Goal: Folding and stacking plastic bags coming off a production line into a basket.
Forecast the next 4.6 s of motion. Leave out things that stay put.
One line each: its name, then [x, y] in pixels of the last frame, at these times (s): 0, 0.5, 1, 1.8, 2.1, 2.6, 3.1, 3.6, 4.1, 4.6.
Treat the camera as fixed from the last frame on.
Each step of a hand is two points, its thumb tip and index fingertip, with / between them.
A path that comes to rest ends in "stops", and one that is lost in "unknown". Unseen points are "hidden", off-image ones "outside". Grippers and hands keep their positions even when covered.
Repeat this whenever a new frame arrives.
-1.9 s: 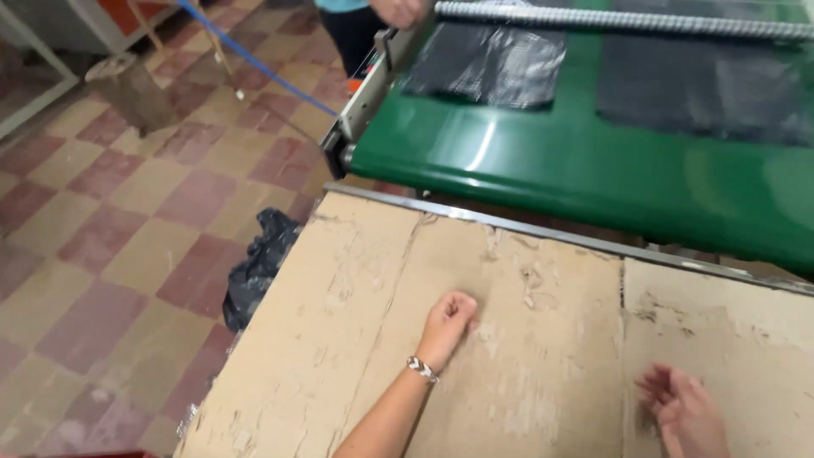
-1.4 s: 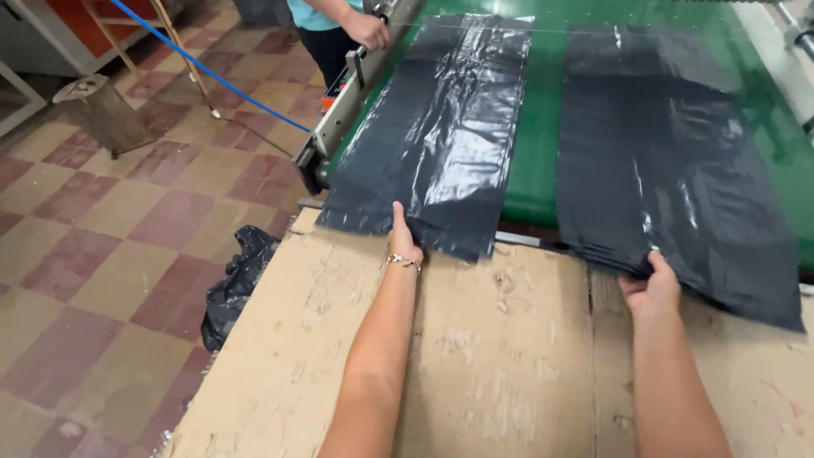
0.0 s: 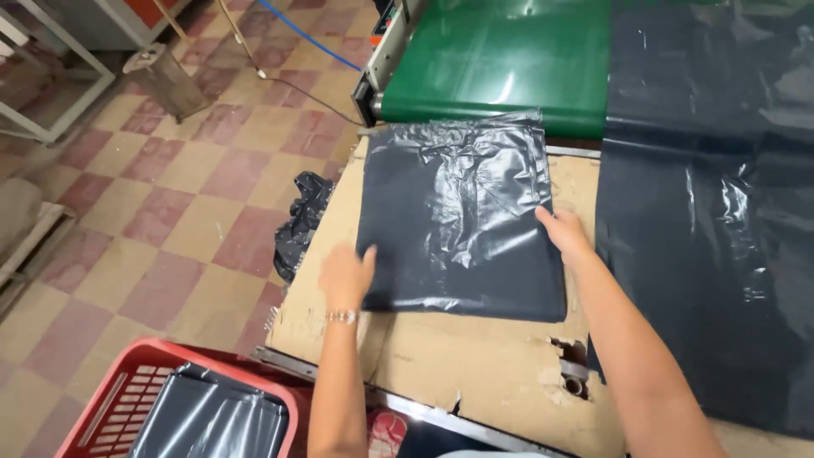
glossy black plastic bag bundle: [458, 216] [461, 211] [460, 237] [458, 234] [446, 260] [465, 304] [460, 316] [467, 346] [529, 352] [459, 330]
wide black plastic bag bundle: [712, 210] [712, 210] [712, 210] [712, 210] [712, 210] [712, 210] [712, 210] [712, 210] [712, 210] [732, 252]
left hand: [372, 248]/[352, 256] [360, 269]/[356, 270] [431, 274]/[415, 248] [402, 211]/[406, 216] [340, 200]/[386, 225] [364, 260]/[350, 253] [422, 314]/[393, 276] [472, 443]/[437, 432] [459, 324]/[465, 321] [481, 293]/[472, 278]
right hand: [532, 207]/[539, 215] [537, 286]/[554, 261] [556, 232]/[576, 210] [517, 166]/[526, 151] [516, 243]/[515, 234] [581, 318]/[548, 338] [464, 291]/[489, 249] [449, 436]/[440, 426] [573, 395]/[543, 379] outside

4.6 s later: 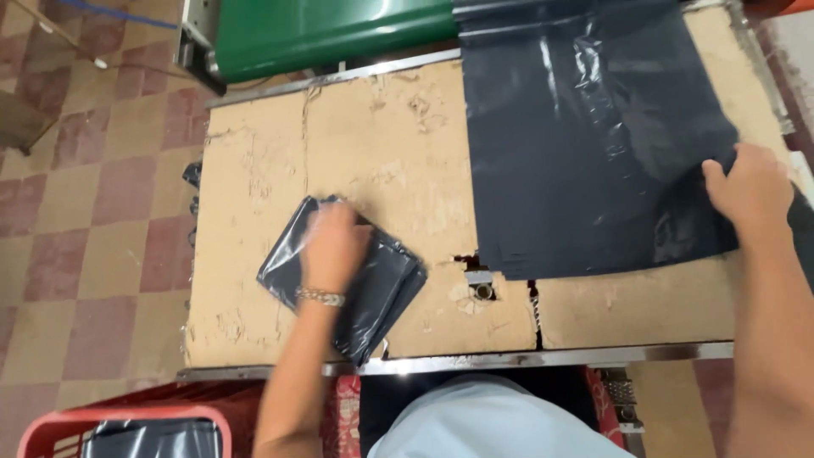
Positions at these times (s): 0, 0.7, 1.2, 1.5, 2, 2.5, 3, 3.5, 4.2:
glossy black plastic bag bundle: [343, 277] [324, 270] stops
wide black plastic bag bundle: [591, 108] [588, 97] [571, 90] [570, 72] [574, 61] [570, 81] [552, 260] [540, 190] [533, 181]
left hand: [362, 232]/[348, 221] [493, 209]/[477, 220] [471, 235]/[470, 217] [541, 277]/[500, 233] [514, 209]/[500, 198] [552, 213]/[544, 220] outside [434, 96]/[427, 113] [485, 127]/[468, 136]
right hand: [708, 161]/[740, 145] [687, 158]/[729, 157] [682, 193]/[679, 148] [707, 123]/[692, 105] outside [603, 237]/[595, 213] outside/[793, 368] [623, 85]/[634, 74] [606, 60]/[624, 44]

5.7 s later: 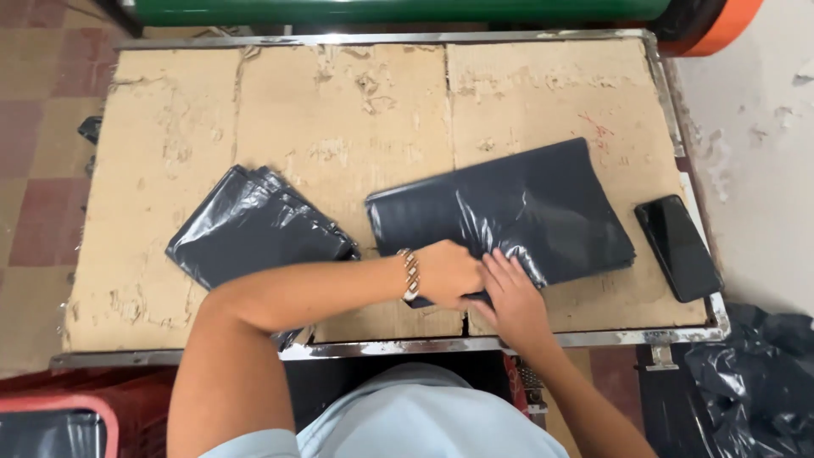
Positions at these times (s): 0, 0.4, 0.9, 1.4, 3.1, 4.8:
wide black plastic bag bundle: [502, 219] [538, 230] [562, 227] [565, 212] outside hidden
left hand: [480, 308]/[463, 288] [514, 125]/[503, 194] [514, 173]/[502, 167] [470, 202]/[472, 199] outside outside
right hand: [470, 301]/[478, 264] [534, 312]/[519, 304] [575, 287]/[548, 269] [559, 274]/[550, 259] outside unknown

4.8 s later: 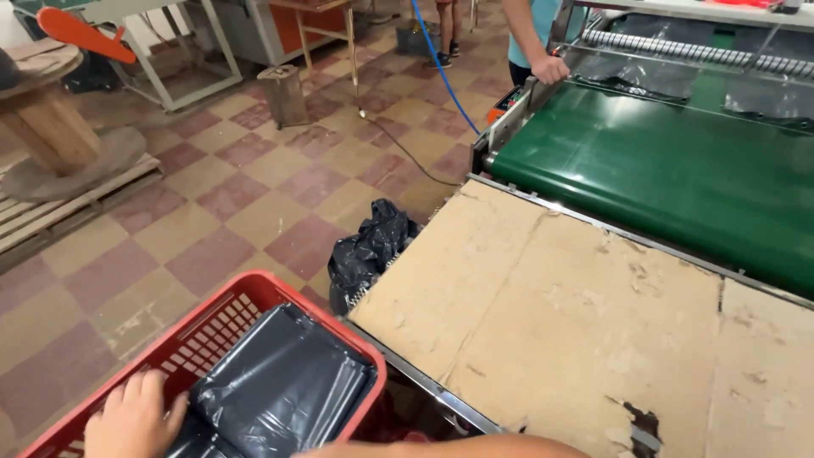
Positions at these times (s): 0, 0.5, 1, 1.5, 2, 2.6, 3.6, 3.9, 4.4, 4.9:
glossy black plastic bag bundle: [636, 66] [636, 66] [636, 66] [636, 66] [636, 66] [637, 155] [632, 259] [616, 258] [612, 266] [579, 281]
wide black plastic bag bundle: [769, 89] [769, 89] [769, 89] [769, 89] [769, 89] outside outside stops

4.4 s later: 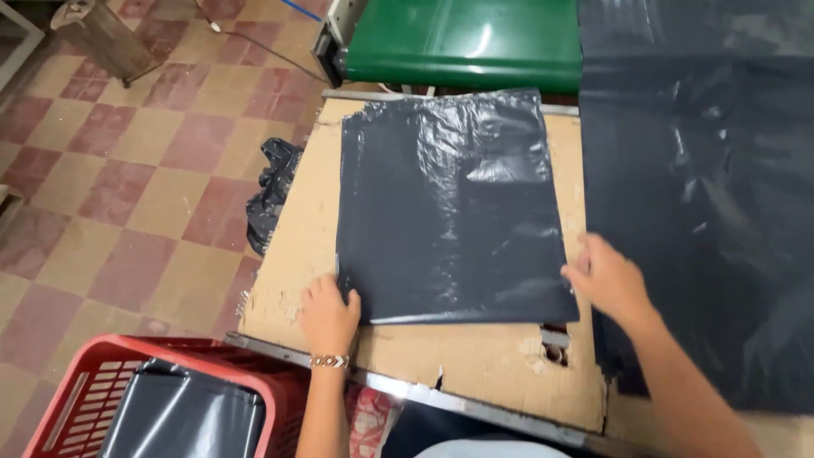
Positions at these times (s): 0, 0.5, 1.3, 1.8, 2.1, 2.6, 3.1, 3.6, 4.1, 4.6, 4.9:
glossy black plastic bag bundle: [452, 214] [448, 200] [448, 254] [456, 283] [459, 288] [455, 315] [490, 322] [456, 323] [405, 295] stops
wide black plastic bag bundle: [706, 178] [706, 178] [706, 178] [706, 178] [706, 178] [706, 178] [706, 178] [706, 178] [745, 261] [721, 221] [656, 263]
left hand: [352, 295]/[335, 284] [398, 206]/[399, 195] [365, 204]/[355, 204] [442, 251]/[432, 216] [403, 270]/[363, 233] [430, 399]/[415, 386] [419, 241]/[402, 286] [408, 285]/[395, 278] [562, 309]/[611, 270] [649, 324]/[693, 323] outside
right hand: [566, 272]/[580, 241] [512, 124]/[521, 101] [534, 271]/[534, 276] [421, 255]/[431, 220] [471, 260]/[497, 217] [433, 401]/[426, 365] [536, 381]/[507, 360] [533, 441]/[520, 416] [655, 348]/[667, 343] [649, 410]/[653, 411] outside

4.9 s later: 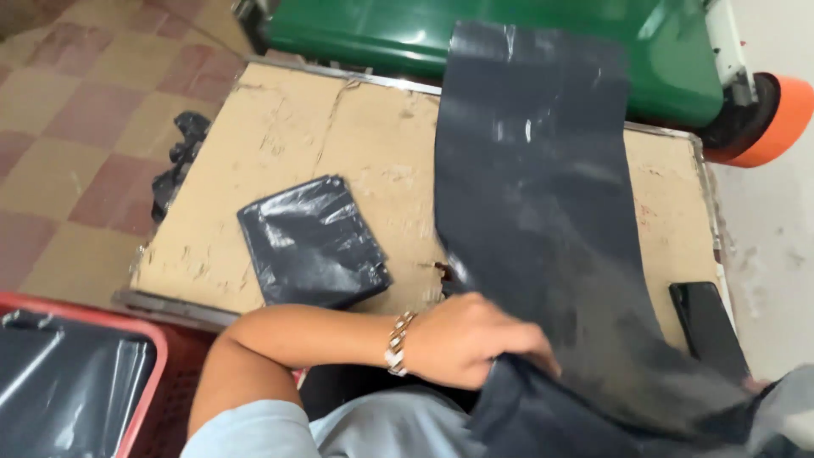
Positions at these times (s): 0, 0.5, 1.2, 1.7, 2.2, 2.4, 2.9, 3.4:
wide black plastic bag bundle: [541, 235] [573, 230] [529, 221] [531, 213] [536, 231] [543, 215] [518, 227] [535, 224]
left hand: [501, 362]/[549, 362] [467, 191]/[466, 168] [441, 227]/[413, 224] [427, 296]/[407, 295] [423, 306]/[414, 308] [426, 288]/[416, 274] [474, 213]/[474, 193] [416, 157]/[444, 190]

